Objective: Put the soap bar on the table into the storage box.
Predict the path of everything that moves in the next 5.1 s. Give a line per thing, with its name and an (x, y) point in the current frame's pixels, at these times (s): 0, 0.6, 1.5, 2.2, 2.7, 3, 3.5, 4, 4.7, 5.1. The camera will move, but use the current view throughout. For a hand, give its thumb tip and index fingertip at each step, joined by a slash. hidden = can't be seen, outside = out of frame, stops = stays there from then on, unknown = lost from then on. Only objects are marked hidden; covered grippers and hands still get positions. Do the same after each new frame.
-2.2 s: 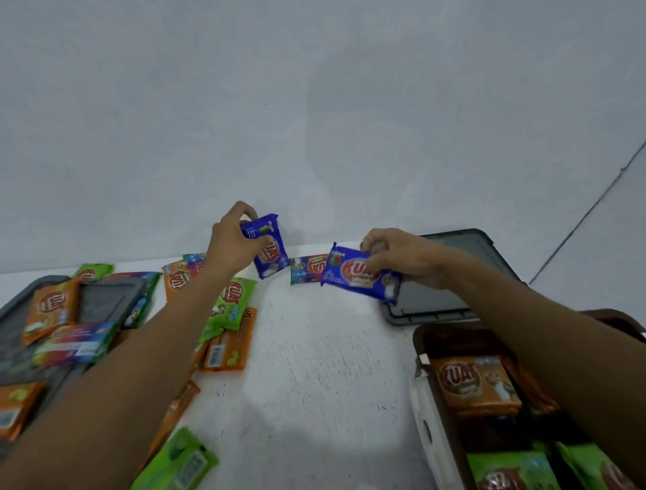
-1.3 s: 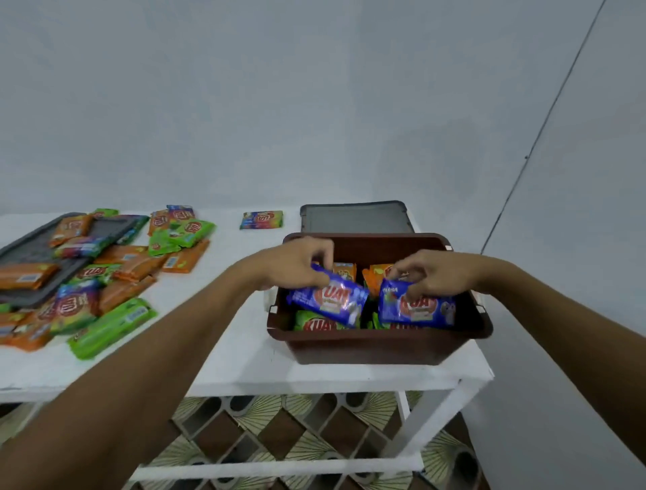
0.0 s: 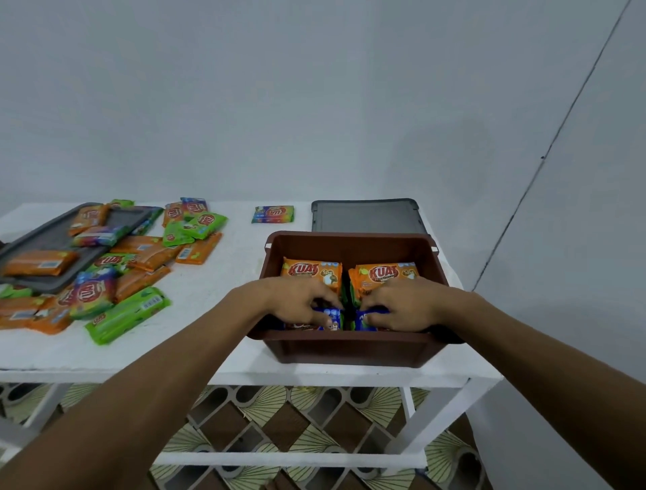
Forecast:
blue soap bar: (378, 320) (392, 322) stops
rainbow soap bar: (194, 205) (194, 205) (194, 205) (194, 205) (194, 205) (196, 207) (200, 205) (203, 189) (258, 190) (324, 259)
rainbow soap bar: (274, 214) (274, 214) (274, 214) (274, 214) (270, 215) (273, 220) (273, 214) (265, 211) (332, 215) (385, 264)
left hand: (334, 320)/(346, 307) (328, 290)/(336, 276) (308, 292)/(327, 251) (246, 236)/(244, 233) (193, 210)/(185, 205) (199, 210)/(184, 195) (213, 207)/(193, 197) (204, 199)/(201, 170) (271, 179)/(273, 168) (328, 282)/(333, 244)
right hand: (363, 315)/(358, 313) (370, 292)/(364, 282) (375, 295)/(354, 261) (302, 224)/(300, 225) (273, 215)/(270, 208) (270, 225)/(272, 201) (264, 207)/(266, 203) (257, 202)/(254, 192) (330, 199)/(331, 194) (389, 253)/(385, 248)

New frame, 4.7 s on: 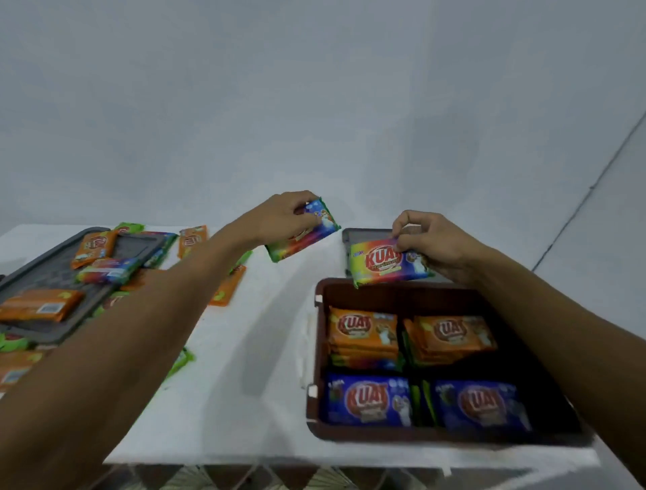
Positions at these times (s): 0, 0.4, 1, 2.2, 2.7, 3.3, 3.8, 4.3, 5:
rainbow soap bar: (303, 230) (385, 317) (375, 324) (368, 325) stops
rainbow soap bar: (389, 261) (453, 321) (449, 326) (448, 332) hidden hidden hidden (457, 327) (457, 327)
green soap bar: (198, 269) (198, 269) (198, 269) (198, 269) (198, 269) (203, 265) (202, 248) (313, 258) (372, 384)
green soap bar: (228, 258) (228, 258) (228, 258) (228, 258) (228, 258) (239, 249) (279, 238) (411, 280) (471, 382)
left hand: (322, 220)/(322, 206) (396, 349)/(399, 300) (382, 351)/(380, 309) (372, 336)/(364, 308) (201, 293)/(196, 283) (197, 257)/(189, 249) (203, 239)/(206, 229) (316, 240)/(313, 243) (393, 376)/(394, 364)
right hand: (392, 246)/(394, 240) (464, 312)/(458, 306) (457, 349)/(457, 319) (426, 329)/(438, 326) (269, 275)/(265, 275) (230, 251)/(243, 247) (277, 232)/(269, 236) (409, 273)/(394, 270) (469, 376)/(437, 354)

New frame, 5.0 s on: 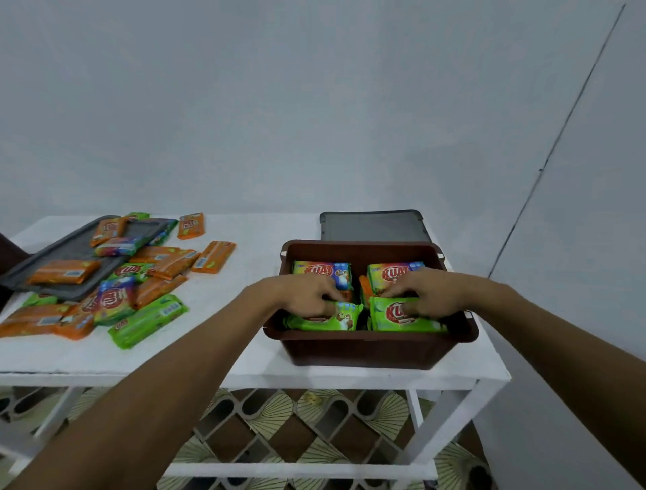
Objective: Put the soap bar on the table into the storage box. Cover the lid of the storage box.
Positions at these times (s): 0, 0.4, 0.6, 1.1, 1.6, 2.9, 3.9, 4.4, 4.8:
gray box lid: (373, 226) (373, 226) (373, 226) (373, 226) (373, 226) (363, 195) (358, 281) stops
brown storage box: (367, 305) (367, 305) (367, 305) (367, 305) (367, 305) (367, 305) (367, 305) (367, 305) (359, 329)
left hand: (338, 307)/(344, 304) (340, 301)/(328, 307) (342, 300)/(327, 309) (343, 300)/(324, 309) (331, 243)/(324, 248) (287, 158)/(300, 180) (292, 275)/(275, 271) (313, 283)/(284, 262) (321, 280)/(286, 259)
right hand: (399, 306)/(378, 294) (395, 301)/(386, 305) (395, 298)/(393, 309) (392, 302)/(402, 315) (394, 250)/(389, 249) (443, 162)/(422, 180) (441, 281)/(448, 286) (421, 287)/(437, 268) (415, 284)/(421, 268)

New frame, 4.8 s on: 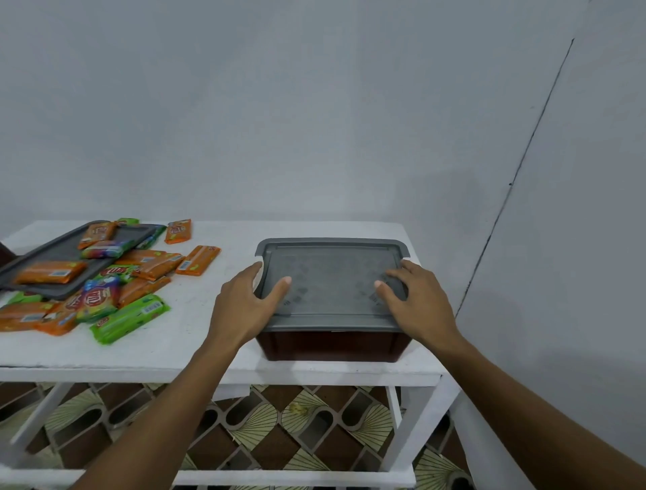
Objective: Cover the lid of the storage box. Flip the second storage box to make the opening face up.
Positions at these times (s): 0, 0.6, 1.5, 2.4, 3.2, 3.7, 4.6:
gray box lid: (332, 283) (314, 258) (337, 237) stops
brown storage box: (332, 328) (315, 300) (334, 276) stops
brown storage box: (5, 255) (5, 255) (5, 255) (5, 255) outside outside outside
rainbow soap bar: (98, 298) (98, 298) (98, 298) (107, 293) (144, 274) stops
orange soap bar: (20, 316) (20, 316) (20, 316) (20, 313) (51, 311) (67, 308) (67, 308)
orange soap bar: (64, 314) (64, 314) (64, 314) (64, 314) (106, 301) (116, 298) (116, 298)
green soap bar: (129, 318) (129, 318) (129, 318) (156, 302) (193, 300) stops
left hand: (289, 276)/(260, 258) (259, 247)/(251, 238) (198, 305)/(205, 275) (52, 322)/(53, 293) outside outside outside
right hand: (378, 281)/(386, 268) (358, 258)/(358, 258) (256, 274)/(249, 260) (92, 314)/(99, 300) (15, 313)/(42, 301) outside outside

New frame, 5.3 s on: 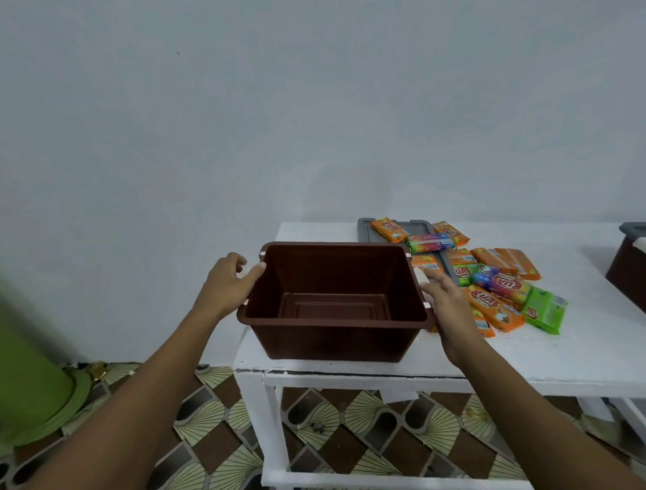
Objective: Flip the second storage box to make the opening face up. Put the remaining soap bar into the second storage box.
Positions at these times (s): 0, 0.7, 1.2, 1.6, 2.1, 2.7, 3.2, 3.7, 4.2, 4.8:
orange soap bar: (390, 229) (390, 229) (396, 234) (394, 235) (375, 208) (322, 231) (305, 305) (309, 302) stops
orange soap bar: (425, 264) (430, 253) (433, 250) (409, 256) (392, 251) (391, 240) (362, 308) (358, 304) stops
left hand: (263, 262)/(250, 266) (397, 222)/(397, 214) (383, 235)/(403, 220) (390, 242)/(399, 226) (377, 218)/(376, 198) (334, 217)/(336, 216) (310, 296)/(313, 288) (305, 303)/(311, 284) (331, 286)/(334, 267) (460, 262)/(456, 253)
right hand: (429, 280)/(421, 267) (428, 263)/(421, 247) (447, 228)/(441, 229) (427, 226)/(429, 236) (387, 256)/(397, 242) (383, 228)/(381, 229) (360, 292)/(349, 283) (362, 293)/(359, 282) (377, 290)/(372, 287) (512, 299)/(514, 277)

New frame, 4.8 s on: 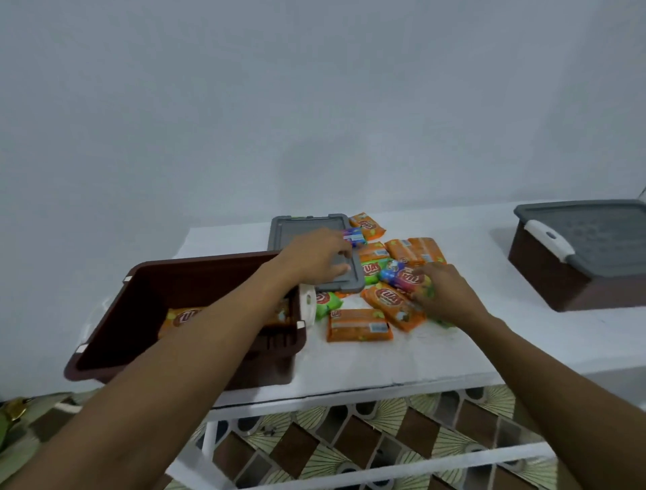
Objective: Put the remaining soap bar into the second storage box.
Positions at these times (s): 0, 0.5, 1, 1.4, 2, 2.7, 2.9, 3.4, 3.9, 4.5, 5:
rainbow soap bar: (350, 238) (349, 236) (353, 228) (322, 224) (174, 318) (186, 350) (179, 354) hidden hidden hidden (195, 356)
rainbow soap bar: (407, 279) (415, 279) (418, 273) (386, 251) (248, 315) (247, 344) (244, 347) (257, 346) (270, 345) stops
orange soap bar: (359, 325) (359, 325) (359, 325) (359, 325) (359, 325) (359, 325) (359, 325) (359, 325) (359, 325) (366, 279) (283, 254)
orange soap bar: (394, 306) (394, 306) (394, 306) (394, 306) (394, 306) (394, 306) (394, 306) (393, 306) (392, 305) (395, 307) (372, 286)
left hand: (350, 266)/(349, 256) (356, 253)/(351, 220) (358, 216)/(354, 230) (330, 211)/(332, 218) (179, 307)/(194, 300) (174, 346)/(195, 345) (173, 348)/(194, 352) (221, 306)/(229, 296) (359, 298)/(359, 283) (372, 273)/(378, 282) (291, 242)/(302, 240)
right hand: (411, 297)/(415, 272) (405, 292)/(422, 257) (405, 285)/(424, 253) (384, 246)/(381, 244) (243, 305)/(236, 295) (247, 345)/(238, 334) (249, 348)/(243, 345) (276, 292)/(270, 282) (405, 327)/(407, 295) (391, 308)/(408, 303) (373, 294)/(372, 278)

